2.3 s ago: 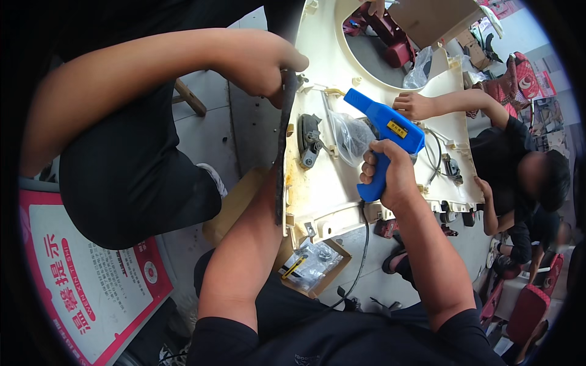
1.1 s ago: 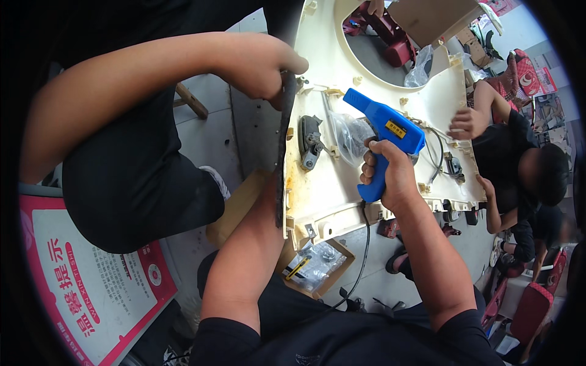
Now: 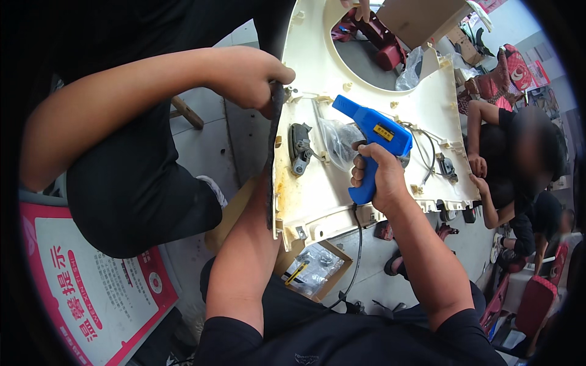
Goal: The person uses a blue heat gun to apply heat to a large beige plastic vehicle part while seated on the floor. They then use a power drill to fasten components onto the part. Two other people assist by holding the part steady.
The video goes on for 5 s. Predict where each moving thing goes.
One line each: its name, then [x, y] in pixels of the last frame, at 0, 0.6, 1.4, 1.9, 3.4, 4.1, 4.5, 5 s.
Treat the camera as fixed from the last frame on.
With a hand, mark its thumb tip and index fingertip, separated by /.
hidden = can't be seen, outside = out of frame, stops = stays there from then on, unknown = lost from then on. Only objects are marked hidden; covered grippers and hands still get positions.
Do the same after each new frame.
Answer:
blue heat gun: [377, 135] [377, 134] [483, 251] [482, 270] [475, 273] [478, 267] [484, 265] [488, 275]
small open cardboard box of parts: [307, 266] [307, 266] [307, 266] [292, 257] [285, 252] [271, 245] [250, 274] [224, 295]
left hand: [274, 97]/[270, 94] [259, 97]/[264, 95] [291, 200]/[297, 199] [282, 277]/[283, 274] [309, 286]/[305, 286] [298, 286]/[297, 280] [246, 314]/[243, 307] [267, 311]/[265, 309]
right hand: [362, 148]/[355, 147] [360, 147]/[352, 147] [473, 267]/[461, 244] [473, 281]/[460, 260] [466, 280]/[459, 268] [470, 275]/[458, 264] [474, 273]/[465, 260] [477, 285]/[470, 268]

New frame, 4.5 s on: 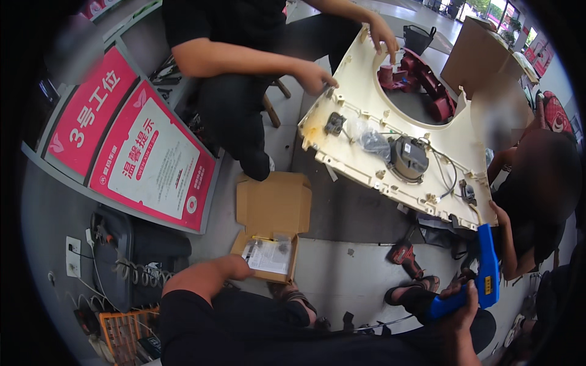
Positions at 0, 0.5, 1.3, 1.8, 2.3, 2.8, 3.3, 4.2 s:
blue heat gun: [484, 277] [485, 278] [489, 235] [467, 230] [468, 227] [470, 224] [463, 210] [467, 223]
small open cardboard box of parts: [270, 238] [239, 245] [496, 187] stops
left hand: [247, 275]/[247, 270] [266, 284]/[265, 284] [326, 135]/[329, 134] [350, 136]/[353, 132] [351, 141]/[345, 137] [352, 145]/[348, 140] [367, 135]/[364, 132] [348, 144]/[344, 139]
right hand: [471, 281]/[464, 270] [468, 282]/[465, 268] [476, 241]/[469, 228] [461, 236]/[453, 228] [463, 230]/[453, 226] [462, 229]/[455, 225] [454, 218]/[444, 210] [459, 228]/[449, 227]

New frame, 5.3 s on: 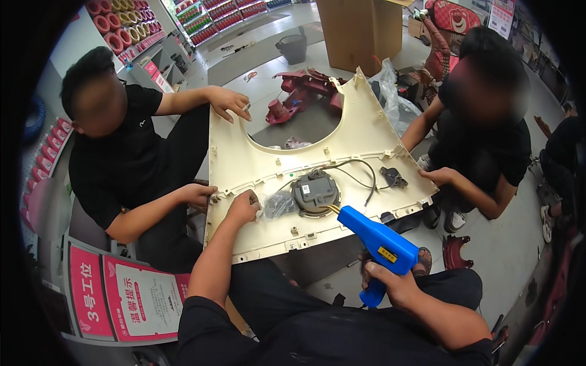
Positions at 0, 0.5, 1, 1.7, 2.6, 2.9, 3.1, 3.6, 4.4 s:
blue heat gun: [383, 247] [389, 248] [388, 234] [396, 242] [391, 234] [395, 231] [358, 238] [350, 247] [391, 220]
left hand: [259, 206]/[256, 203] [256, 206]/[261, 203] [359, 257]/[359, 251] [358, 264]/[361, 254] [351, 245]/[350, 244] [316, 214]/[318, 219] [341, 248]/[337, 258] [352, 248]/[348, 258] [355, 240]/[354, 233]
right hand: [367, 265]/[362, 258] [365, 272]/[366, 251] [366, 257]/[370, 243] [370, 263]/[372, 249] [369, 257]/[372, 244] [366, 259]/[367, 245] [350, 263]/[355, 243] [353, 267]/[354, 242] [368, 237]/[366, 225]

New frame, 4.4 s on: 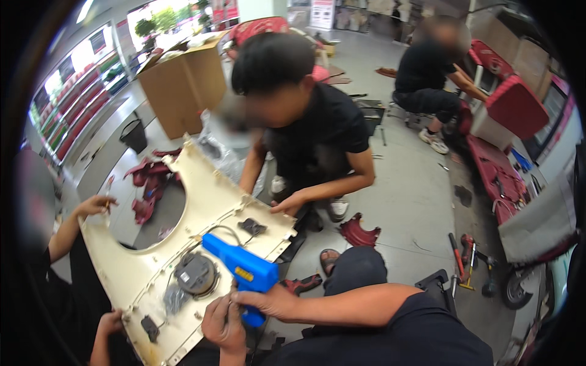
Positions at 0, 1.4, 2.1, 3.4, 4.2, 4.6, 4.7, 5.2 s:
blue heat gun: [245, 270] [248, 284] [246, 284] stops
left hand: [230, 303]/[225, 298] [163, 308]/[168, 306] [169, 308]/[173, 306] [172, 318]/[177, 312] [174, 318]/[177, 312] stops
right hand: [233, 296]/[230, 286] [265, 296]/[256, 308] [264, 296]/[256, 307] [267, 294]/[264, 306] stops

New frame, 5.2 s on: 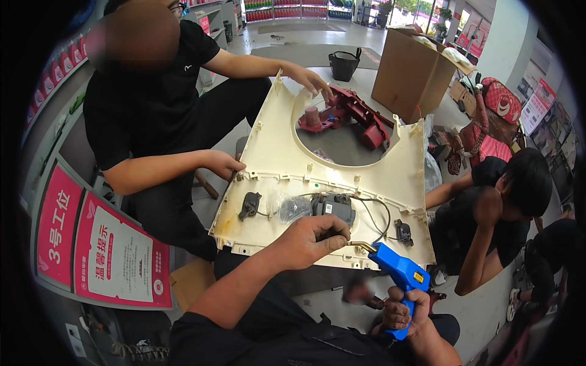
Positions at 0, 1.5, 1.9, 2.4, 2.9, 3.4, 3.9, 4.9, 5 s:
blue heat gun: [404, 274] [427, 269] [398, 238] [367, 197] [388, 225] [378, 242] outside [346, 249] [339, 242]
large beige plastic vehicle panel: [328, 190] [328, 190] [328, 190] [326, 195] [329, 219] [329, 219] [329, 219] [310, 231] [306, 231]
left hand: [346, 242]/[346, 239] [319, 183]/[318, 177] [312, 169]/[317, 160] [313, 174]/[318, 166] [245, 272]/[242, 258] outside outside [240, 331]/[245, 319] [242, 333]/[246, 320]
right hand: [413, 292]/[403, 297] [419, 273]/[410, 272] [385, 247]/[378, 250] [355, 203]/[352, 207] [381, 219]/[375, 220] [377, 246]/[365, 243] outside [328, 263]/[328, 262] [321, 257]/[320, 257]

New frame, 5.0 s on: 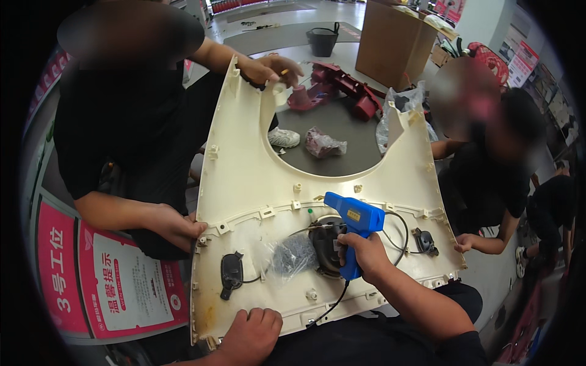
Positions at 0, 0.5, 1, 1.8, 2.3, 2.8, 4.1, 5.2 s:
blue heat gun: [357, 220] [357, 225] [358, 223] [359, 224] [360, 221] [349, 223] [347, 226] [343, 226]
right hand: [341, 237]/[340, 238] [342, 241]/[343, 241] [347, 240]/[347, 238] [349, 241]/[350, 238] [348, 233]/[346, 237] [333, 236]/[333, 240] [329, 235]/[328, 241] [326, 237]/[326, 242]

